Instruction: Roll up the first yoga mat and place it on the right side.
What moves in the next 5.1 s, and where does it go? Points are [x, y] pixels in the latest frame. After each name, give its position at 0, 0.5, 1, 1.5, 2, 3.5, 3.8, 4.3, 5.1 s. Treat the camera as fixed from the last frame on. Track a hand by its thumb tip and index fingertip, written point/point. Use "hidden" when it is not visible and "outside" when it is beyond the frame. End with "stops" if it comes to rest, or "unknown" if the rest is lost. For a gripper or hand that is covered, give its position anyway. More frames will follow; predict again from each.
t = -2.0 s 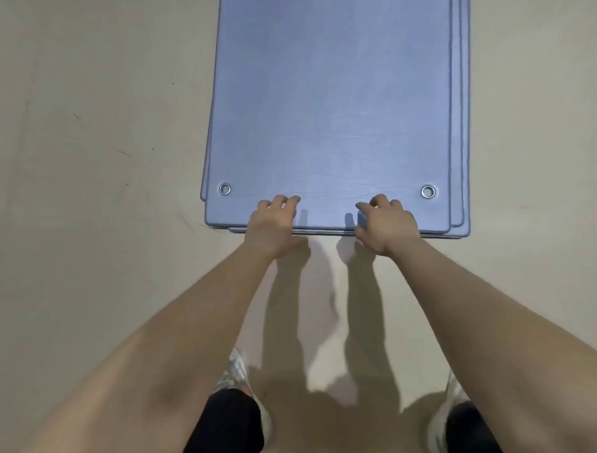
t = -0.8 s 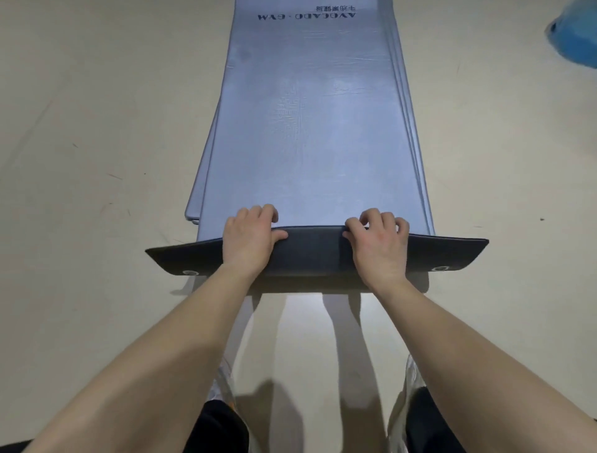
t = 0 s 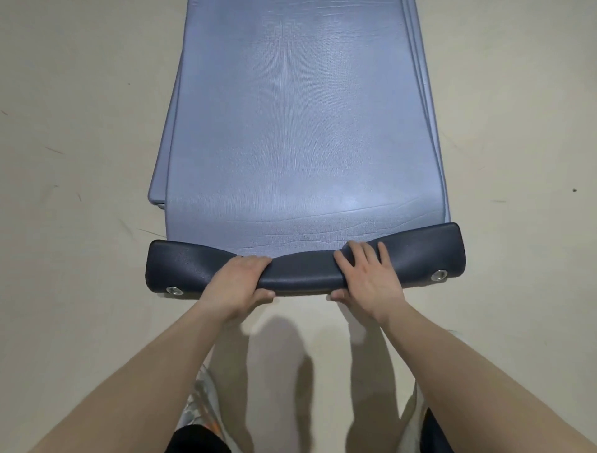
blue-gray yoga mat with black underside: [305, 154] [303, 152] [303, 157] [303, 149] [301, 157] [297, 148] [292, 144] [292, 131] [269, 171]
left hand: [277, 293]/[271, 260] [266, 260]/[254, 263] [271, 227]/[256, 227] [266, 262]/[266, 219] [263, 286]/[266, 237] [267, 289]/[271, 237] [282, 267]/[257, 220] [281, 251]/[257, 190] [265, 300]/[234, 236]
right hand: [326, 298]/[340, 254] [326, 265]/[354, 266] [333, 277]/[339, 227] [358, 263]/[344, 218] [349, 286]/[336, 233] [349, 283]/[336, 228] [337, 268]/[327, 208] [346, 238]/[334, 176] [334, 277]/[307, 222]

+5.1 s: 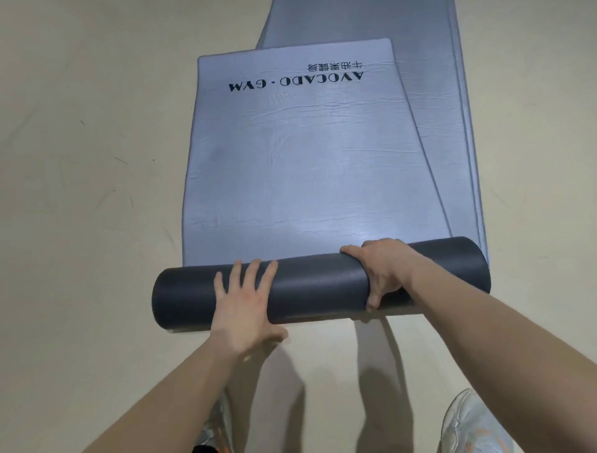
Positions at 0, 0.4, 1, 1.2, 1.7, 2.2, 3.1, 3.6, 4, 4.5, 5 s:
blue-gray yoga mat with black underside: [312, 201] [307, 193] [302, 176] [304, 214] [301, 202] [295, 222] [290, 207] [292, 248] [289, 223] [285, 232] [287, 247]
left hand: [294, 326]/[271, 258] [282, 291]/[264, 233] [266, 268]/[253, 212] [264, 314]/[260, 254] [276, 302]/[255, 231] [258, 313]/[258, 252] [263, 274]/[246, 210] [254, 316]/[252, 247] [259, 259]/[240, 198] [253, 285]/[245, 214] [253, 306]/[245, 222]
right hand: [366, 313]/[342, 254] [358, 294]/[347, 235] [346, 253]/[339, 202] [349, 300]/[338, 236] [342, 281]/[331, 209] [338, 299]/[323, 249] [321, 262]/[305, 193] [346, 334]/[325, 256] [328, 286]/[317, 199] [321, 267]/[303, 200] [328, 279]/[299, 210]

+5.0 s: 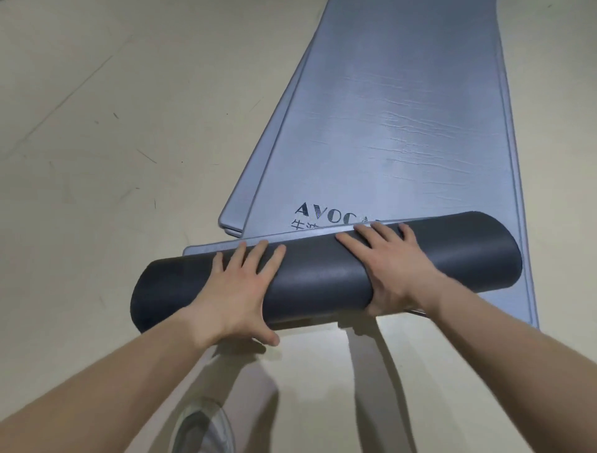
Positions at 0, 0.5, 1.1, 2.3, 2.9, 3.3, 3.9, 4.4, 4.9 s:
blue-gray yoga mat with black underside: [325, 276] [338, 278] [493, 332] outside outside outside outside outside outside
left hand: [280, 338]/[281, 242] [318, 325]/[305, 248] [558, 403]/[517, 294] outside outside outside outside outside outside
right hand: [367, 317]/[340, 236] [394, 301]/[366, 230] outside outside outside outside outside outside outside

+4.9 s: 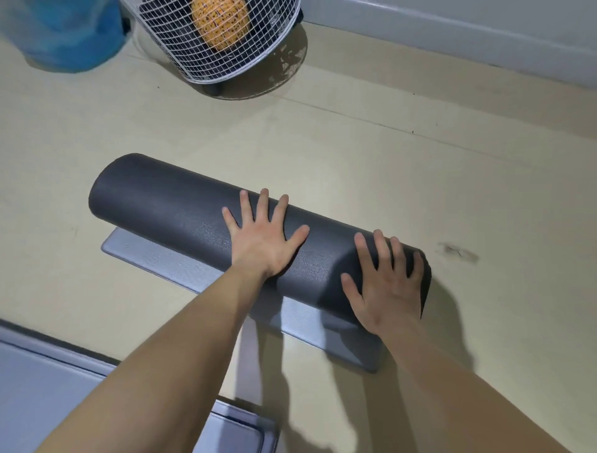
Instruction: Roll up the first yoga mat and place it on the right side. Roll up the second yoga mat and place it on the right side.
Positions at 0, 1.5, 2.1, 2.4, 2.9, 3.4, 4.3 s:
blue-gray yoga mat with black underside: [266, 248] [251, 206] [204, 379] stops
blue-gray yoga mat with black underside: [51, 392] [51, 392] [51, 392] [51, 392] outside hidden outside
left hand: [304, 225]/[281, 195] [261, 209]/[227, 181] [211, 366]/[176, 346] outside outside outside outside
right hand: [345, 276]/[362, 239] [278, 249]/[291, 204] [244, 315]/[232, 277] outside outside outside outside

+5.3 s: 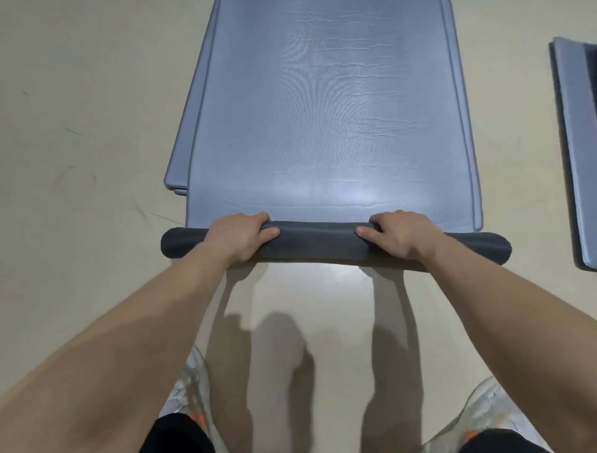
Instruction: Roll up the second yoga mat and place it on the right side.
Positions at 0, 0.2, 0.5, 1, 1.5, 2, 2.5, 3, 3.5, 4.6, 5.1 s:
blue-gray yoga mat with black underside: [331, 135] [332, 138] [332, 135] [332, 129] [329, 136] [332, 123] [330, 114] [337, 130] [337, 120] [339, 151] [340, 130]
left hand: [276, 226]/[260, 229] [282, 204]/[267, 201] [296, 221]/[274, 202] [286, 245]/[280, 201] [281, 255]/[273, 229] [279, 179]/[269, 176] [276, 220]/[284, 174] [288, 262]/[292, 219] [288, 170]/[283, 169] [305, 272]/[295, 225] [308, 254]/[286, 183]
right hand: [359, 227]/[382, 239] [358, 214]/[372, 210] [346, 248]/[366, 207] [365, 251]/[360, 213] [352, 262]/[360, 228] [343, 248]/[360, 184] [359, 225]/[358, 173] [353, 275]/[360, 219] [348, 249]/[367, 179] [368, 283]/[353, 228] [359, 240]/[359, 172]

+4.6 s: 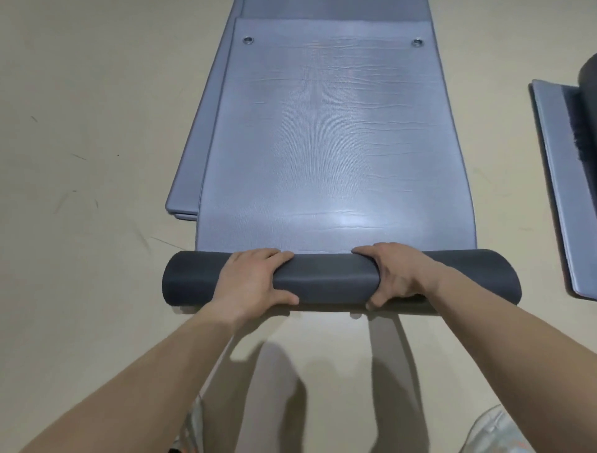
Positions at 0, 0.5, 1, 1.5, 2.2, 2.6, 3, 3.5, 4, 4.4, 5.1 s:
blue-gray yoga mat with black underside: [336, 177] [336, 157] [336, 150] [326, 182] [321, 160] [331, 163] [328, 212] [340, 216] [335, 191] [335, 233] [334, 216]
left hand: [303, 299]/[293, 251] [306, 280]/[285, 211] [296, 252]/[300, 192] [294, 293]/[288, 236] [293, 235]/[286, 193] [288, 242]/[286, 173] [287, 306]/[288, 249] [293, 337]/[290, 253] [295, 266]/[284, 206] [292, 300]/[288, 254] [282, 283]/[283, 214]
right hand: [365, 310]/[350, 254] [356, 266]/[355, 201] [371, 253]/[363, 193] [376, 285]/[348, 230] [366, 246]/[356, 192] [358, 235]/[351, 185] [372, 313]/[351, 238] [367, 316]/[350, 240] [356, 263]/[346, 211] [356, 303]/[363, 236] [373, 287]/[367, 218]

